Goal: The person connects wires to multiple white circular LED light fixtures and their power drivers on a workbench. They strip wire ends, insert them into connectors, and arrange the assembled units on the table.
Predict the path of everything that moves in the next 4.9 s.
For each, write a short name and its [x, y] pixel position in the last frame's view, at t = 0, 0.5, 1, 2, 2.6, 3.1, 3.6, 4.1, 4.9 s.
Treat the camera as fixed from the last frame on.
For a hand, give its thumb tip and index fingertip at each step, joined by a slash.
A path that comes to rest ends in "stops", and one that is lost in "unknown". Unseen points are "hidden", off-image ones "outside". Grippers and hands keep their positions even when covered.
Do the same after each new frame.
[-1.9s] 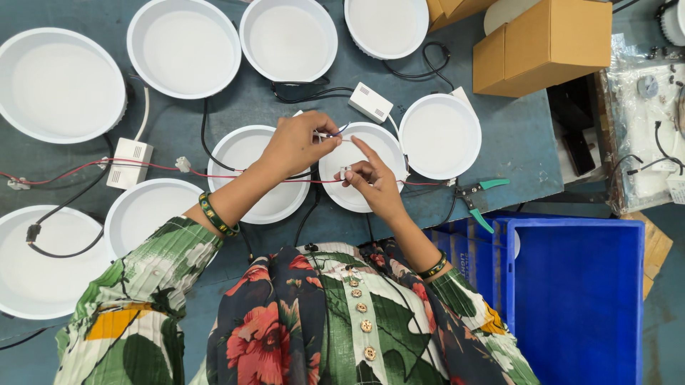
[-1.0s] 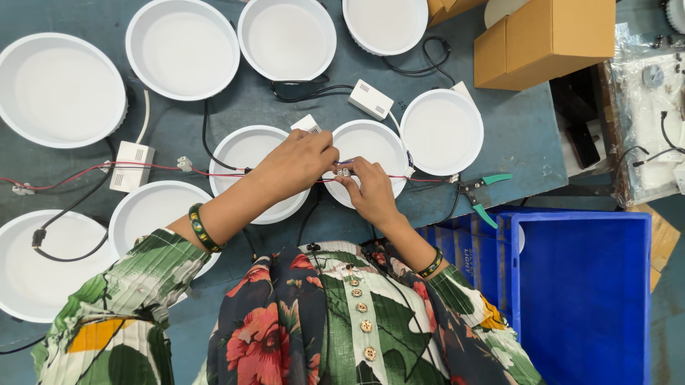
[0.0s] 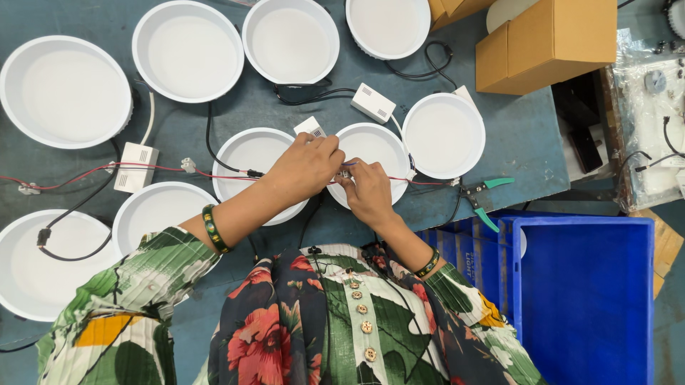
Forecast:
red and black wire harness with white connectors: [330, 182] [324, 181] [325, 180] [342, 178] [320, 150] [301, 147] [286, 150] [246, 155] [239, 191]
small white LED driver box with leads: [309, 128] [307, 125] [307, 125] [319, 127] [326, 124] [318, 124] stops
left hand: [334, 173]/[332, 161] [340, 162]/[341, 150] [338, 155]/[345, 146] [335, 173]/[336, 166] [337, 126]/[345, 97] [234, 161]/[228, 143] [205, 186]/[196, 172] [199, 163]/[186, 136] [180, 205]/[186, 192]
right hand: [339, 178]/[342, 171] [342, 177]/[340, 164] [345, 176]/[342, 168] [340, 178]/[343, 172] [355, 147]/[361, 135] [392, 177]/[391, 170] [341, 217]/[339, 209] [268, 164]/[265, 153] [268, 169]/[288, 161]

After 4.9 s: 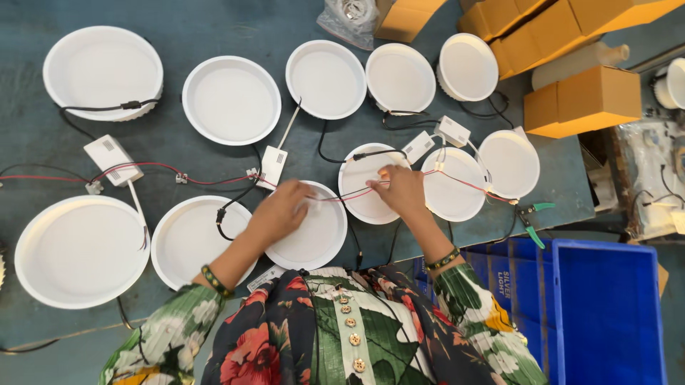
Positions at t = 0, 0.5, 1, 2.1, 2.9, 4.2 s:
red and black wire harness with white connectors: [340, 198] [349, 193] [357, 195] [360, 196] [367, 197] [362, 203]
white LED driver box with leads: [272, 167] [275, 172] [290, 169] [309, 172] stops
left hand: [305, 204]/[311, 194] [303, 113]/[299, 107] [351, 163]/[348, 157] [377, 167]/[374, 163] [386, 177]/[382, 176] [382, 179]/[376, 177]
right hand: [368, 181]/[382, 176] [375, 187]/[378, 177] [386, 199]/[387, 179] [390, 192]/[387, 173] [387, 196]/[388, 187] [393, 183]/[384, 185]

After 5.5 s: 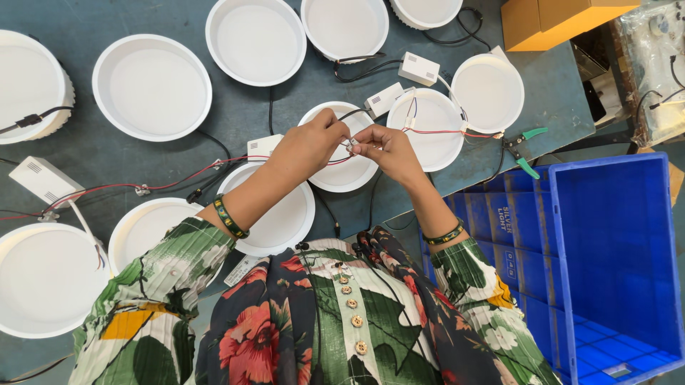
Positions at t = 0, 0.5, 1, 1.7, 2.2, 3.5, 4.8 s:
red and black wire harness with white connectors: [336, 161] [350, 157] [331, 148] [305, 147] [286, 132] [273, 163] [245, 187]
white LED driver box with leads: [264, 149] [269, 146] [249, 145] [260, 140] [277, 122] [304, 56] [332, 88]
left hand: [340, 139]/[342, 134] [347, 151]/[345, 139] [324, 119]/[324, 103] [219, 170]/[206, 157] [214, 151]/[213, 145] [233, 213]/[232, 203] [92, 172]/[5, 171]
right hand: [355, 150]/[354, 143] [354, 151]/[354, 146] [353, 130]/[356, 118] [299, 123]/[298, 125] [312, 101]/[317, 100] [351, 43]/[343, 54] [318, 130]/[315, 125]

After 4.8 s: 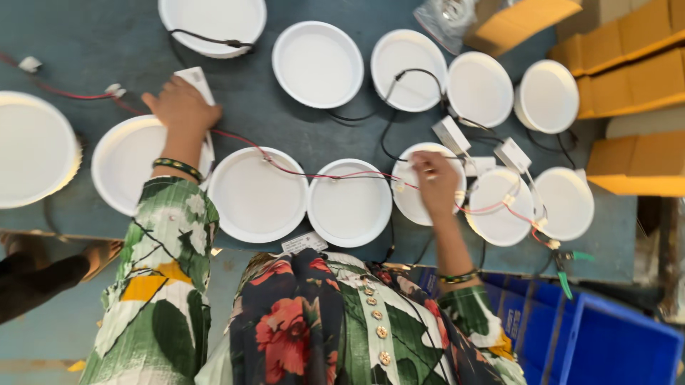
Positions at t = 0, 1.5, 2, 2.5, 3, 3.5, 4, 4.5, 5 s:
red and black wire harness with white connectors: [332, 176] [357, 175] [354, 188] [364, 189] [361, 196] stops
white LED driver box with leads: [195, 88] [282, 101] [297, 108] [327, 146] [330, 146] [338, 148] stops
left hand: [224, 103]/[168, 68] [297, 111]/[289, 98] [336, 167]/[348, 160] [383, 171]/[379, 165] [390, 170]/[386, 166] [388, 182]/[387, 177] [394, 180]/[390, 177] [389, 187]/[389, 179] [386, 185]/[384, 178]
right hand: [417, 163]/[416, 158] [384, 189]/[382, 189] [386, 207]/[383, 200] [389, 204]/[390, 191] [393, 191]/[386, 184] [382, 194]/[383, 189] stops

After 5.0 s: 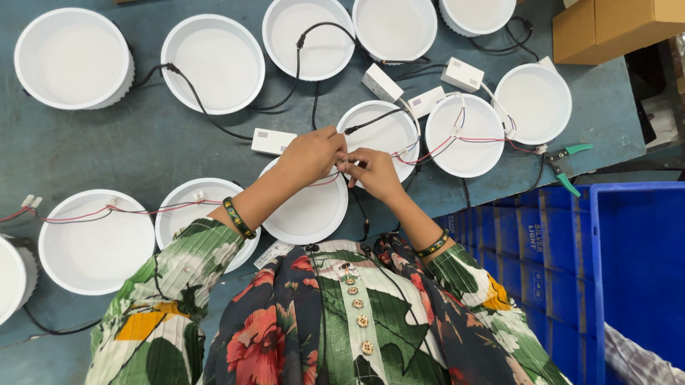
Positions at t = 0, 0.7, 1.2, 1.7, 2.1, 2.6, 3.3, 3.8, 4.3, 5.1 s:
left hand: [341, 157]/[336, 151] [329, 166]/[324, 158] [334, 162]/[330, 156] [335, 157]/[329, 154] [334, 156]/[328, 154] [337, 164]/[331, 158] [332, 153]/[332, 148] [339, 161]/[338, 157] [335, 168]/[338, 163] [336, 167]/[332, 159]
right hand: [342, 167]/[340, 162] [345, 171]/[340, 166] [347, 167]/[341, 162] [345, 165]/[342, 163] [351, 160]/[347, 156] [349, 160]/[346, 161] [350, 170]/[350, 163] [347, 171]/[342, 165] [341, 175]/[343, 171] [349, 180]/[344, 171]

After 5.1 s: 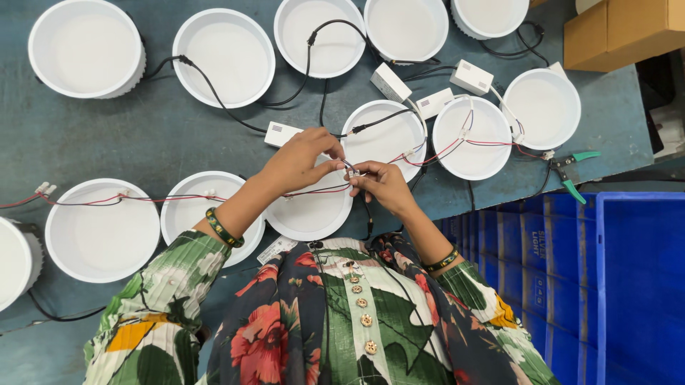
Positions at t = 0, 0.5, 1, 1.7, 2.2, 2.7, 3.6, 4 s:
red and black wire harness with white connectors: [323, 189] [337, 188] [330, 195] [329, 203] [332, 199] [334, 201] stops
left hand: [342, 167]/[337, 159] [348, 163]/[340, 183] [342, 173]/[342, 179] [346, 169]/[342, 167] stops

